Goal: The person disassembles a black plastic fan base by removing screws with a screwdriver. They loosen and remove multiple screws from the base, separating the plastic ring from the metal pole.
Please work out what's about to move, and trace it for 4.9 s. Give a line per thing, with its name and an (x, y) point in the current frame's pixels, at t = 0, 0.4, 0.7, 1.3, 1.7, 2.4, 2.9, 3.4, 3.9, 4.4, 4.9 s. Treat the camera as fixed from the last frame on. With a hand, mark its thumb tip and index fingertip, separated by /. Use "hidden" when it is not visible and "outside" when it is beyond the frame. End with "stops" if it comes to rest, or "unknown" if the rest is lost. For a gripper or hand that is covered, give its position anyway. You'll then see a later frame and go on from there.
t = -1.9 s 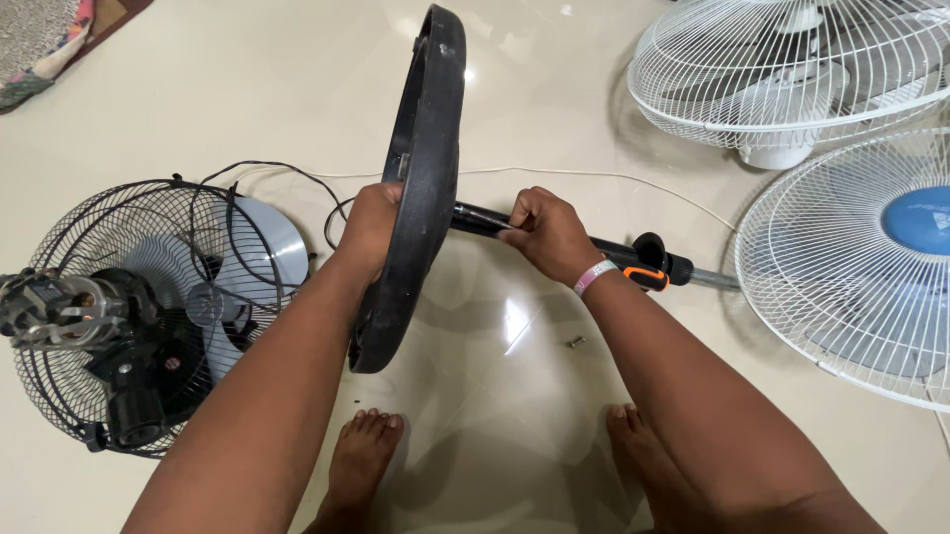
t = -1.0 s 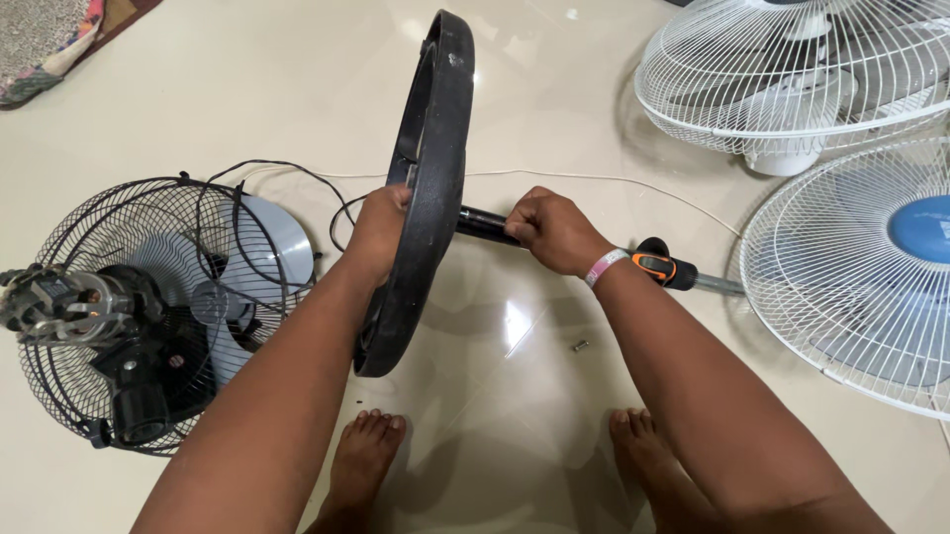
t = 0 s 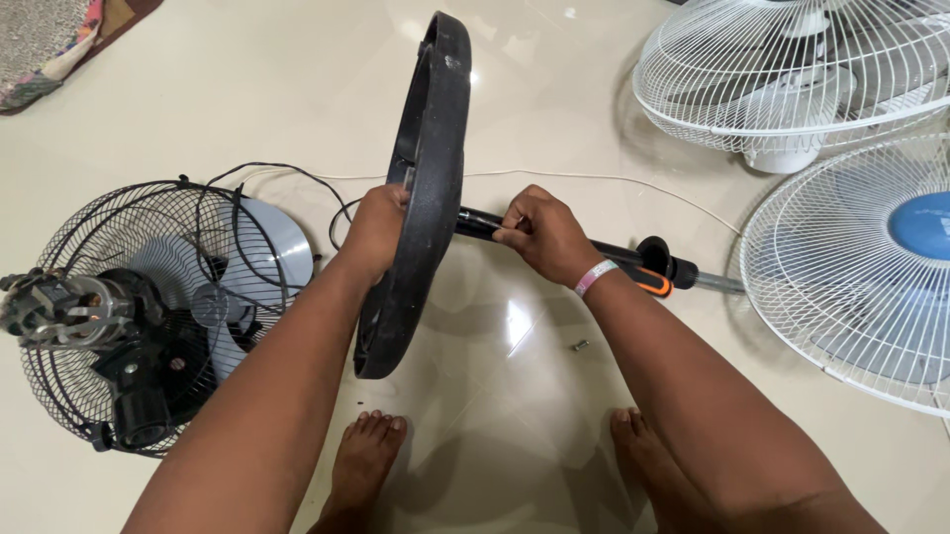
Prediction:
orange and black screwdriver: (626, 273) (609, 243) (611, 249) (616, 260) (615, 251) (619, 247) (618, 241) (572, 290) (526, 339) (513, 337) (516, 334)
left hand: (433, 219)/(432, 217) (437, 222)/(439, 222) (441, 222)/(443, 221) (440, 220)/(439, 224) (444, 223)/(444, 227) (447, 219)/(451, 219) (448, 223)/(454, 220) (446, 220)/(452, 215) (452, 217)/(458, 213) (452, 215)/(459, 218) (466, 227)/(457, 221)
right hand: (498, 235)/(515, 236) (505, 233)/(518, 233) (497, 236)/(509, 233) (495, 236)/(512, 233) (501, 232)/(510, 230) (496, 231)/(512, 226) (503, 230)/(507, 229) (485, 218)/(499, 238) (479, 212)/(481, 224) stops

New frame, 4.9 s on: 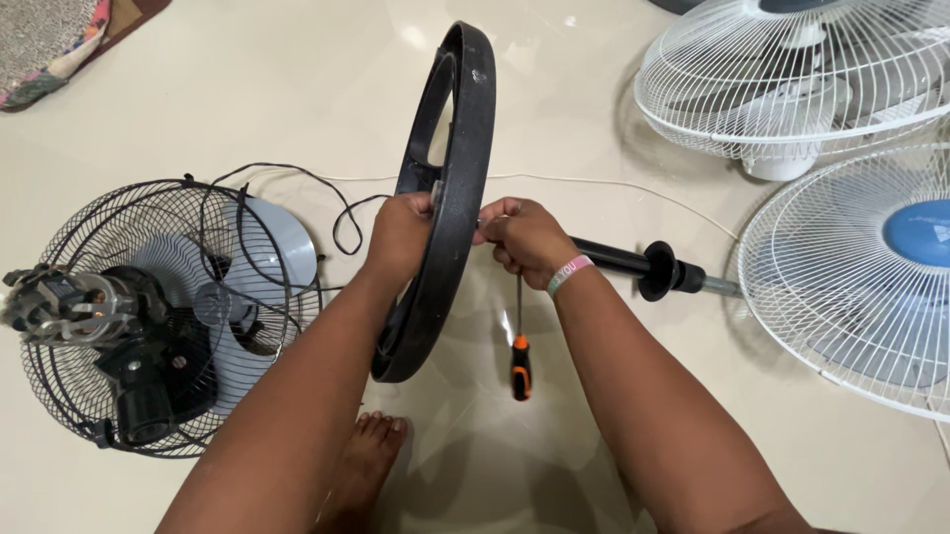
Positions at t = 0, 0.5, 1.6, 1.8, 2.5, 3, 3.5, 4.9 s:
orange and black screwdriver: (520, 335) (528, 335) (534, 337) (531, 334) (514, 333) (517, 334) (518, 329) outside
left hand: (470, 228)/(461, 222) (455, 217)/(461, 217) (461, 221)/(468, 215) (462, 218)/(468, 213) (454, 220)/(460, 216) (468, 233)/(466, 225) (472, 227)/(473, 219) outside/(598, 464)
right hand: (482, 218)/(483, 223) (491, 212)/(490, 223) (488, 220)/(493, 225) (491, 221)/(493, 221) (510, 222)/(505, 229) (527, 223)/(524, 232) (524, 217)/(523, 226) (699, 530)/(655, 465)

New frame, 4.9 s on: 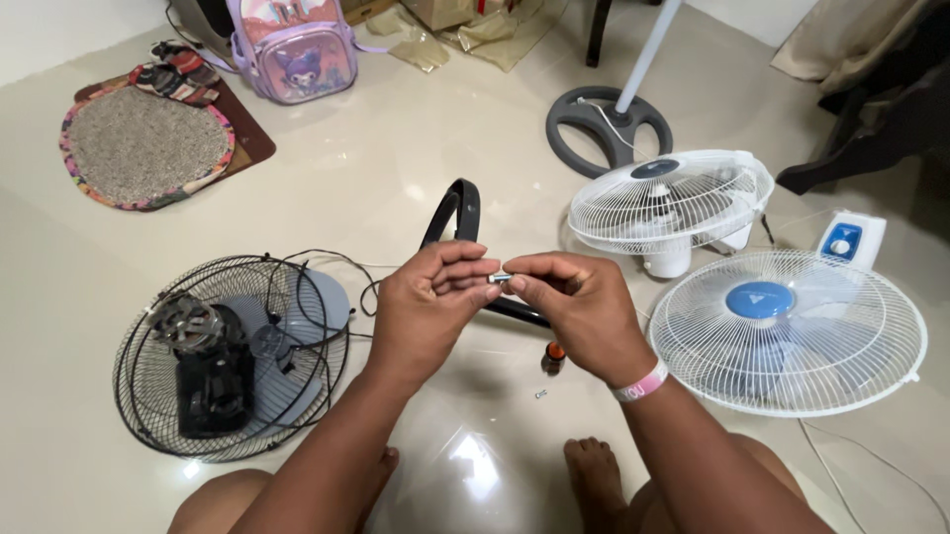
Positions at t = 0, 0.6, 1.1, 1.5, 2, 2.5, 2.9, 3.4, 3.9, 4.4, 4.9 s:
black round fan base with pole: (451, 237) (451, 237) (451, 237) (451, 237) (451, 237) (451, 237) (451, 237) (451, 237) (449, 212) (452, 222) (467, 204)
orange and black screwdriver: (555, 352) (555, 359) (555, 367) (549, 357) (546, 361) (543, 369) (576, 395) (640, 415) (559, 386) (547, 392) (523, 305)
small silver screw: (500, 276) (503, 273) (507, 274) (505, 273) (500, 272) (502, 279) (518, 304) (522, 342) (525, 370) stops
left hand: (493, 287)/(481, 249) (492, 280)/(486, 239) (497, 285)/(495, 244) (500, 289)/(482, 220) (475, 260)/(486, 265) (497, 285)/(496, 290) (469, 249)/(462, 252) (459, 255)/(431, 228) (454, 297)/(427, 302) (436, 319)/(417, 290) (450, 273)/(427, 266)
right hand: (519, 286)/(510, 279) (515, 270)/(504, 275) (517, 256)/(515, 301) (516, 256)/(514, 299) (510, 260)/(511, 298) (509, 262)/(509, 298) (520, 303)/(523, 320) (538, 379)/(548, 382) (512, 327)/(518, 341) (542, 399)/(543, 404) (526, 302)/(522, 318)

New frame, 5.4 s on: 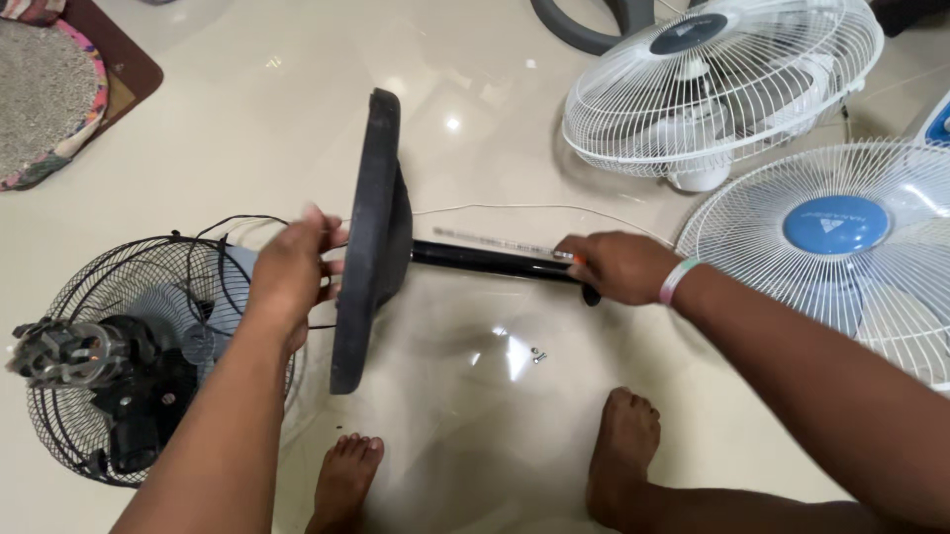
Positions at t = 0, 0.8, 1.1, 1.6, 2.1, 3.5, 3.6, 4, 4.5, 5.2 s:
black round fan base with pole: (376, 242) (375, 241) (371, 242) (372, 233) (368, 232) (356, 228) (359, 228) (359, 233) (363, 239) (357, 249)
orange and black screwdriver: (555, 255) (534, 272) (529, 271) (530, 263) (531, 260) (529, 295) (529, 295) (480, 270) (477, 262) (478, 270)
left hand: (312, 215)/(341, 230) (379, 267)/(389, 259) (387, 266)/(394, 269) (394, 259)/(399, 260) (387, 249)/(400, 253) (398, 257)/(411, 257) (400, 255)/(412, 258) (405, 259)/(420, 248) (398, 260)/(405, 265) (400, 260)/(410, 261)
right hand: (570, 273)/(559, 261) (550, 277)/(537, 271) (548, 276)/(534, 270) (551, 270)/(538, 263) (550, 268)/(538, 261) (492, 276)/(492, 295) (491, 281)/(489, 296) (484, 275)/(488, 279) (480, 264)/(485, 274) (479, 273)/(493, 271)

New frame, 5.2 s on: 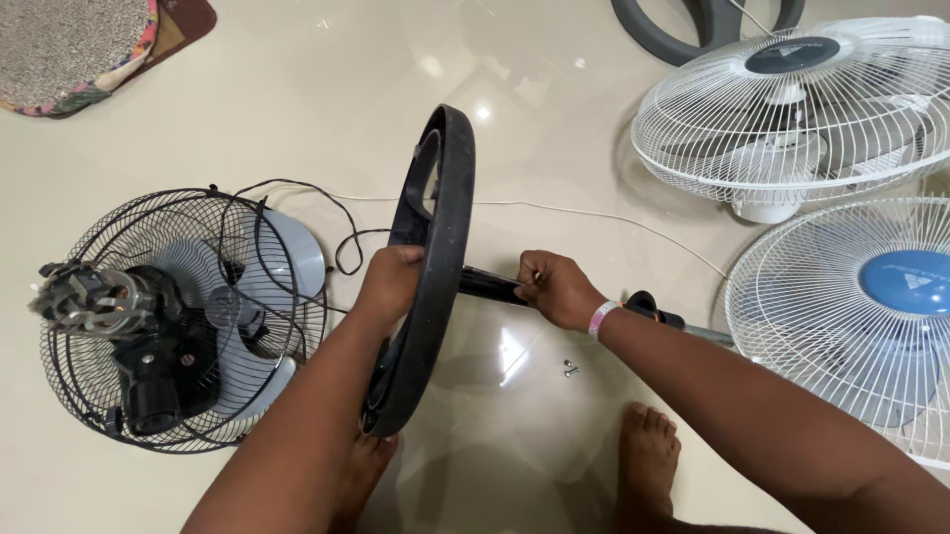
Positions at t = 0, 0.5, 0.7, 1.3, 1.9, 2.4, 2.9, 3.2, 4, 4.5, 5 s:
black round fan base with pole: (427, 273) (427, 272) (434, 268) (440, 274) (455, 272) (460, 269) (459, 267) (456, 267) (450, 275) (453, 278) (456, 285)
orange and black screwdriver: (515, 283) (509, 279) (506, 278) (586, 289) (520, 279) (536, 278) (519, 274) (515, 277) (517, 281) (588, 286) (524, 285)
left hand: (437, 264)/(446, 266) (433, 268)/(447, 268) (433, 261)/(447, 260) (436, 265)/(450, 261) (453, 281)/(468, 265) (458, 274)/(467, 264) (459, 271)/(463, 263) (451, 271)/(454, 259) (450, 270)/(455, 261) (454, 270)/(459, 260) (462, 280)/(467, 274)

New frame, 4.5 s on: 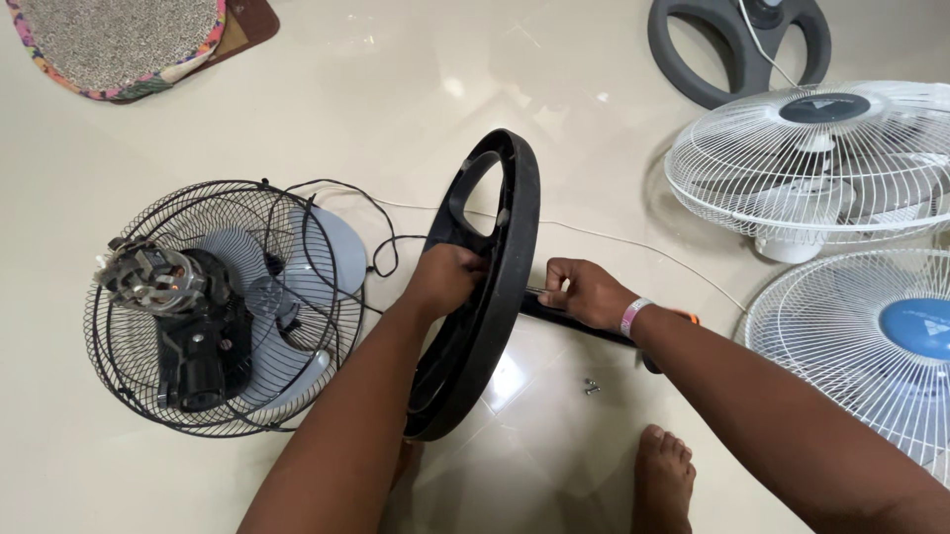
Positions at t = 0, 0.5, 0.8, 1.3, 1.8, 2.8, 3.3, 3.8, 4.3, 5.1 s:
black round fan base with pole: (478, 283) (480, 291) (493, 273) (528, 308) (535, 442) (534, 471) (504, 450) (498, 432) (500, 418) (520, 418)
orange and black screwdriver: (609, 303) (547, 297) (612, 312) (779, 353) (927, 515) hidden hidden hidden hidden outside
left hand: (480, 276)/(485, 267) (488, 286)/(491, 282) (502, 276)/(498, 268) (545, 327)/(531, 315) (555, 472)/(550, 352) outside/(544, 385) (525, 513)/(530, 359) (513, 449)/(493, 302) (514, 444)/(492, 287) (554, 411)/(474, 258)
right hand: (537, 298)/(558, 298) (546, 299)/(552, 310) (554, 289)/(562, 303) (615, 330)/(611, 323) (679, 467)/(656, 450) (642, 498)/(624, 475) (611, 464)/(602, 426) (603, 461)/(583, 457) (590, 439)/(580, 436) (650, 441)/(622, 422)

